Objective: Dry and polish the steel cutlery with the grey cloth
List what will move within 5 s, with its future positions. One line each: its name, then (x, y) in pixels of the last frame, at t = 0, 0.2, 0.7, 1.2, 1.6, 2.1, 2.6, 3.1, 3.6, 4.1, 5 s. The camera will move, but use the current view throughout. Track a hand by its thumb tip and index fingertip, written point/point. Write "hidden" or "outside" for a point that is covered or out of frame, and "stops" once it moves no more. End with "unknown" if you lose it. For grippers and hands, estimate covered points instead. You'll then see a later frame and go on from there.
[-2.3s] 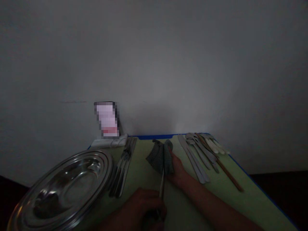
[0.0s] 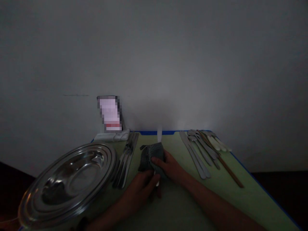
grey cloth: (152, 158) (153, 160) (154, 157) (157, 155) (152, 159) (154, 158) (157, 155) (163, 153) (152, 161) (160, 154) (153, 160)
steel table knife: (159, 158) (159, 164) (159, 168) (159, 182) (157, 172) (157, 173) (158, 186) (161, 188) (153, 177) (158, 188) (156, 182)
left hand: (160, 174)/(159, 190) (163, 183)/(159, 199) (162, 176)/(159, 188) (164, 188)/(163, 196) (162, 180)/(160, 186) (162, 185)/(160, 190) (161, 193)/(163, 200) (162, 206)/(155, 213) (160, 178)/(158, 190) (163, 198)/(157, 210) (162, 185)/(160, 197)
right hand: (152, 158)/(151, 150) (156, 151)/(151, 151) (158, 147)/(154, 151) (160, 145)/(155, 149) (155, 152)/(152, 155) (158, 150)/(155, 154) (162, 144)/(156, 149) (168, 142)/(161, 146) (153, 153)/(157, 166) (164, 144)/(158, 149) (155, 152)/(153, 154)

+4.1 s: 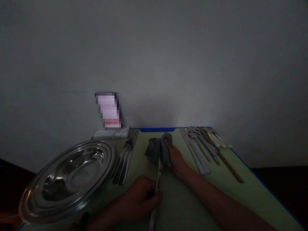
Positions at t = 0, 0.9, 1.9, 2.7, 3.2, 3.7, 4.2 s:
grey cloth: (159, 150) (153, 157) (155, 153) (155, 155) (155, 155) (163, 148) (157, 153)
steel table knife: (158, 184) (155, 178) (154, 167) (162, 178) (154, 172) (161, 182) (159, 169)
left hand: (163, 193)/(157, 205) (162, 181)/(160, 193) (158, 170)/(160, 181) (163, 192)/(163, 200) (156, 178)/(155, 191) (165, 202)/(157, 213) (165, 208)/(161, 201)
right hand: (164, 140)/(158, 146) (154, 149)/(153, 151) (158, 145)/(155, 148) unknown

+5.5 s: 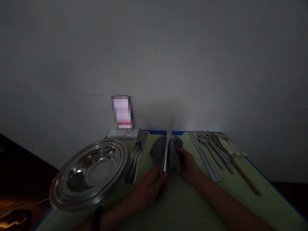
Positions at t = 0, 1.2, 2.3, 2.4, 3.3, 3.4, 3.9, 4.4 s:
grey cloth: (167, 151) (170, 152) (161, 158) (161, 158) (172, 149) (175, 148) (166, 154) (183, 145)
steel table knife: (167, 149) (170, 166) (168, 144) (168, 144) (170, 163) (171, 169) (168, 158) (176, 169)
left hand: (169, 172)/(168, 178) (171, 183)/(171, 194) (166, 170)/(165, 189) (166, 169)/(165, 187) (169, 180)/(168, 187) (170, 185)/(168, 192) (167, 175)/(167, 185) (171, 189)/(167, 200)
right hand: (174, 147)/(170, 149) (172, 146)/(168, 148) (161, 163)/(159, 151) (161, 162)/(159, 152) (176, 142)/(172, 143) (180, 140)/(175, 141) (168, 148)/(164, 154) (190, 137)/(183, 140)

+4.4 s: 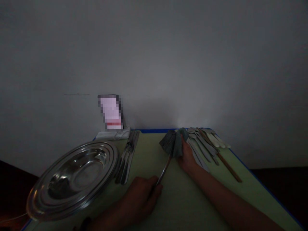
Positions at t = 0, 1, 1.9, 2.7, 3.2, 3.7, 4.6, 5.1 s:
grey cloth: (173, 142) (188, 131) (201, 114) (198, 117) (190, 123) (176, 129) (197, 119) (194, 120)
steel table knife: (167, 167) (169, 159) (170, 123) (165, 132) (172, 134) (172, 128) (163, 134) (162, 134)
left hand: (162, 186)/(158, 197) (161, 178)/(162, 190) (147, 129)/(143, 147) (131, 155)/(138, 166) (146, 156)/(153, 166) (154, 149)/(147, 166) (123, 149)/(121, 160) (125, 148)/(122, 159)
right hand: (180, 135)/(173, 138) (194, 116)/(192, 129) (211, 103)/(209, 114) (208, 104)/(207, 115) (199, 107)/(196, 122) (188, 111)/(184, 126) (210, 104)/(204, 119) (206, 104)/(200, 120)

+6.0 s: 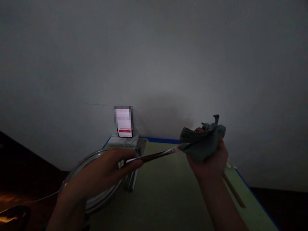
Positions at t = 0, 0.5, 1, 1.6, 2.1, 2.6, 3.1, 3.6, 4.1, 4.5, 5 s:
grey cloth: (203, 141) (195, 142) (195, 146) (202, 138) (174, 143) (199, 134) (181, 140) (168, 157) (167, 164) (185, 168) (177, 166)
steel table knife: (169, 151) (180, 148) (182, 149) (177, 149) (177, 146) (178, 146) (177, 147) (168, 149) (153, 149) (156, 147) (149, 143)
left hand: (141, 163)/(137, 170) (156, 161)/(148, 167) (160, 165)/(152, 170) (154, 159)/(152, 166) (166, 162)/(162, 169) (150, 159)/(149, 164) (156, 161)/(149, 175) (147, 145)/(150, 141) (142, 137)/(144, 136) (139, 135)/(139, 136) (130, 128)/(130, 130)
right hand: (216, 132)/(209, 129) (204, 131)/(199, 133) (209, 132)/(201, 142) (215, 130)/(196, 128) (184, 135)/(171, 138) (216, 129)/(203, 123) (184, 136)/(176, 136) (164, 144)/(164, 155) (164, 160)/(165, 169) (179, 165)/(181, 172) (171, 161)/(171, 168)

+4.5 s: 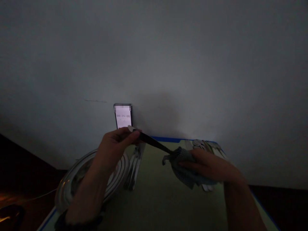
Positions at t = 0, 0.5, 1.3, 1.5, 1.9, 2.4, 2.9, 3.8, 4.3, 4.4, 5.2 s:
grey cloth: (188, 167) (178, 164) (187, 189) (187, 189) (187, 189) (187, 189) (187, 189) (179, 189) (187, 176) (185, 174) (177, 175)
steel table knife: (159, 145) (152, 141) (186, 152) (204, 153) (201, 166) (196, 165) (195, 164) (195, 159) stops
steel table knife: (139, 164) (139, 164) (139, 164) (139, 164) (139, 164) (139, 164) (139, 164) (139, 164) (145, 159) (146, 160) hidden
left hand: (140, 133)/(140, 134) (130, 125)/(130, 128) (163, 133)/(162, 132) (168, 140)/(165, 135) (178, 172)/(179, 171) (177, 173)/(179, 170) (177, 172)/(179, 171) (151, 157)/(150, 154) (149, 157)/(149, 156) (149, 157)/(150, 157) unknown
right hand: (180, 164)/(182, 171) (172, 159)/(171, 167) (185, 156)/(182, 161) (201, 151)/(200, 156) (198, 162)/(198, 166) (190, 161)/(190, 159) (193, 160)/(194, 155) (172, 192)/(171, 171) (182, 168)/(183, 160) (181, 165)/(182, 156) (184, 194)/(173, 160)

